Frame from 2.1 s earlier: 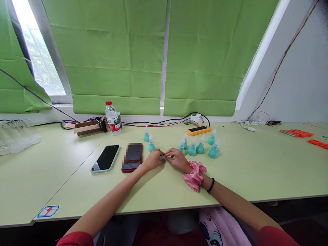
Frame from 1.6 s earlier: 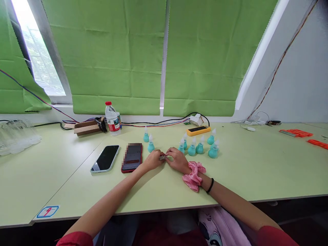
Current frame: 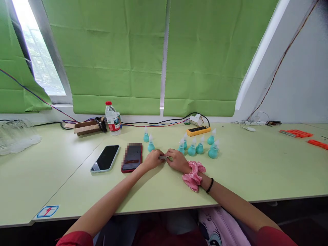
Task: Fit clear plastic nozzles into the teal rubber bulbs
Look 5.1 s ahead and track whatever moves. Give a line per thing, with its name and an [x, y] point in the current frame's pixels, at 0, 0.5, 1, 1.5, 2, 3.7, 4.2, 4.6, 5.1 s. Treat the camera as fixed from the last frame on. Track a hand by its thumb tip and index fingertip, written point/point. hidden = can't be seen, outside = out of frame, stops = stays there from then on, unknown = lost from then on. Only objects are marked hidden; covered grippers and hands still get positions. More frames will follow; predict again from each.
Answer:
left hand: [163, 159]/[163, 159] [163, 160]/[164, 158] [166, 159]/[167, 156] [166, 158]/[168, 157] [167, 159]/[169, 158] [168, 157]/[168, 155] [167, 157]/[168, 155] [167, 157]/[169, 154] [164, 161]/[167, 156]
right hand: [168, 158]/[163, 156] [168, 158]/[164, 157] [165, 153]/[165, 158] [165, 156]/[165, 160] [166, 156]/[167, 161] unknown

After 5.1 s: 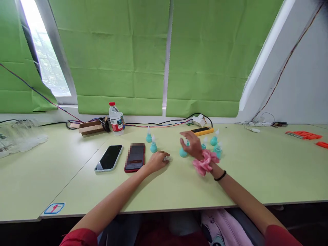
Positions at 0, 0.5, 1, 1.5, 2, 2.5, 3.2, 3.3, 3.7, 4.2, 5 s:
clear plastic nozzle: [168, 159] [168, 158] [168, 157] [166, 150] [166, 155] [167, 152] [167, 154] [168, 155] [169, 158] [171, 158] [172, 163]
teal rubber bulb: [219, 147] [219, 147] [218, 147] [234, 136] [173, 162] [175, 158] [175, 161] [175, 160] [175, 161] [177, 159] [177, 163]
left hand: [166, 161]/[170, 157] [168, 160]/[170, 155] [166, 159]/[169, 154] [168, 152]/[168, 146] [166, 155]/[166, 153] [170, 154]/[170, 151] [171, 154]/[169, 156] [171, 154]/[169, 157] [171, 159]/[169, 162] [173, 162]/[171, 166] [173, 166]/[169, 167]
right hand: [182, 139]/[179, 134] [230, 141]/[226, 137] [222, 150]/[224, 146] [233, 136]/[240, 133] [169, 163]/[167, 156] [171, 159]/[171, 153] [170, 162]/[169, 152] [172, 161]/[170, 152] [173, 162]/[170, 155] [175, 160]/[173, 157] [176, 166]/[170, 157]

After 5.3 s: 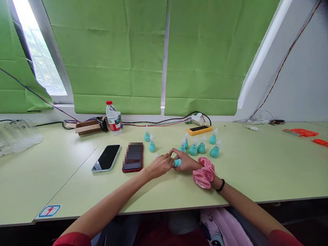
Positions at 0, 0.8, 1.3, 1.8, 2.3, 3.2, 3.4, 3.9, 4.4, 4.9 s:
clear plastic nozzle: [173, 163] [171, 156] [171, 155] [169, 155] [168, 158] [166, 150] [162, 140] hidden hidden hidden
teal rubber bulb: [177, 163] [177, 158] [177, 159] [177, 159] [175, 160] [174, 157] [168, 149] [161, 137] [164, 142] [164, 142]
left hand: [171, 164]/[170, 164] [156, 157]/[158, 159] [163, 153]/[165, 150] [168, 152]/[168, 153] [168, 157]/[168, 156] [170, 151]/[170, 152] [167, 140]/[164, 143] [163, 132]/[160, 131] [165, 127]/[162, 129] [163, 159]/[163, 158]
right hand: [176, 169]/[169, 157] [169, 160]/[171, 157] [170, 159]/[171, 159] [170, 158]/[173, 160] [168, 161]/[171, 163] [168, 157]/[168, 153] [171, 155]/[171, 147] [181, 147]/[180, 140] [184, 144]/[183, 136] [178, 149]/[177, 144]

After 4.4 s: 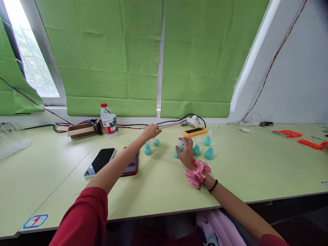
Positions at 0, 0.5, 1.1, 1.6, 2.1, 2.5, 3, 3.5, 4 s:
teal rubber bulb: [156, 142] [156, 142] [156, 142] [162, 158] [166, 162] stops
teal rubber bulb with clear tip: [177, 153] [176, 152] [174, 155] [170, 171] [171, 173] [173, 167] stops
left hand: [160, 130]/[158, 132] [158, 162]/[159, 161] [160, 156]/[163, 153] [159, 149]/[160, 150] [158, 148]/[159, 155] [162, 156]/[162, 158] [164, 155]/[161, 160] [164, 155]/[163, 160] [165, 157]/[165, 153]
right hand: [179, 147]/[179, 139] [173, 151]/[173, 146] [170, 154]/[168, 150] [164, 164]/[163, 164] [164, 171]/[165, 169] [166, 162]/[168, 161] [164, 165]/[165, 163] stops

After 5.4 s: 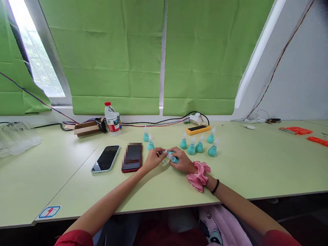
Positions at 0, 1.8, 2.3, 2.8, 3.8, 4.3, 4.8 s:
left hand: [167, 153]/[167, 153] [163, 151]/[164, 151] stops

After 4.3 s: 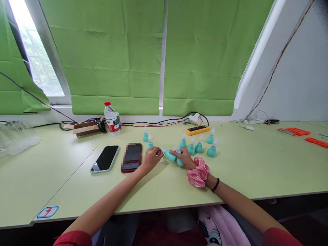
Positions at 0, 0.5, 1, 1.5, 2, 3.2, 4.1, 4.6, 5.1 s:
teal rubber bulb: [170, 156] [170, 156] [169, 155] [172, 152] [170, 155] hidden [168, 169] [169, 172] [168, 170]
teal rubber bulb with clear tip: [180, 161] [179, 160] [179, 159] [180, 158] [179, 159] hidden [178, 167] [173, 164] [173, 163]
left hand: [161, 151]/[162, 153] [162, 152]/[164, 154] [161, 151]/[163, 154] [157, 152]/[161, 152] [156, 155]/[163, 153] [165, 151]/[158, 161] [166, 154]/[162, 164] [167, 155]/[163, 165] [166, 150]/[159, 161]

